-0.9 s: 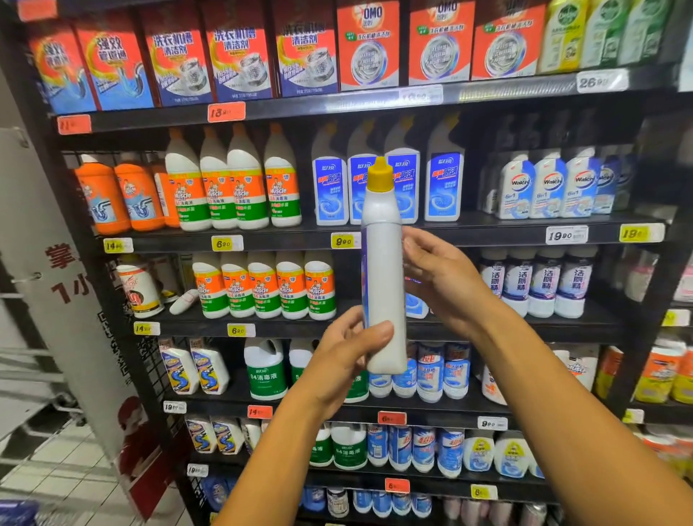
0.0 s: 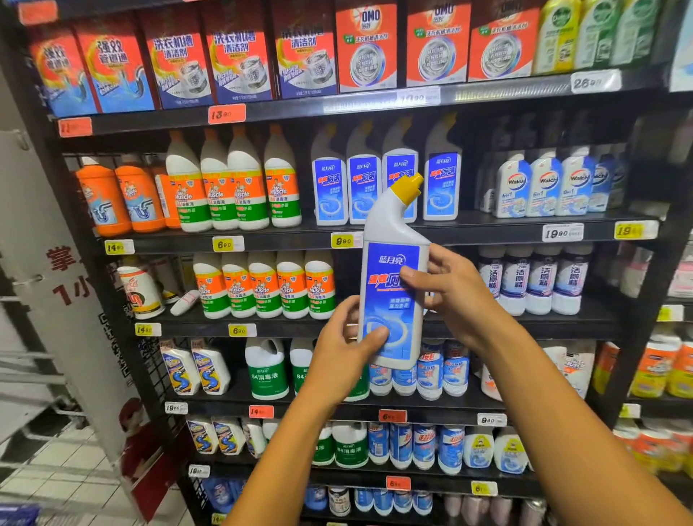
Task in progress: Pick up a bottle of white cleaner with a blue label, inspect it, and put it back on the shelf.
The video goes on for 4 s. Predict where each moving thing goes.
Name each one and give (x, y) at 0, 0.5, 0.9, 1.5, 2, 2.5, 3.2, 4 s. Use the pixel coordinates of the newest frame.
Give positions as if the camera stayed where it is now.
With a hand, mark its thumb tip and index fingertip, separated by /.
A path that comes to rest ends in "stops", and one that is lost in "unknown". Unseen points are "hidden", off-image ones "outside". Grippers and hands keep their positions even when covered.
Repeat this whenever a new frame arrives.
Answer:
white cleaner bottle with blue label: (393, 284) (360, 301) (341, 339) (348, 296) (351, 281) stops
left hand: (388, 332)/(371, 301) (354, 353)/(345, 315) (339, 378)/(329, 352) (346, 322)/(342, 308) (346, 308)/(336, 292) (347, 297)/(336, 287) (344, 303)/(339, 291) (335, 275)/(333, 265)
right hand: (395, 278)/(393, 251) (362, 304)/(367, 270) (345, 329)/(354, 313) (352, 286)/(358, 280) (345, 287)/(366, 271) (349, 286)/(367, 270) (355, 307)/(368, 308) (356, 298)/(359, 306)

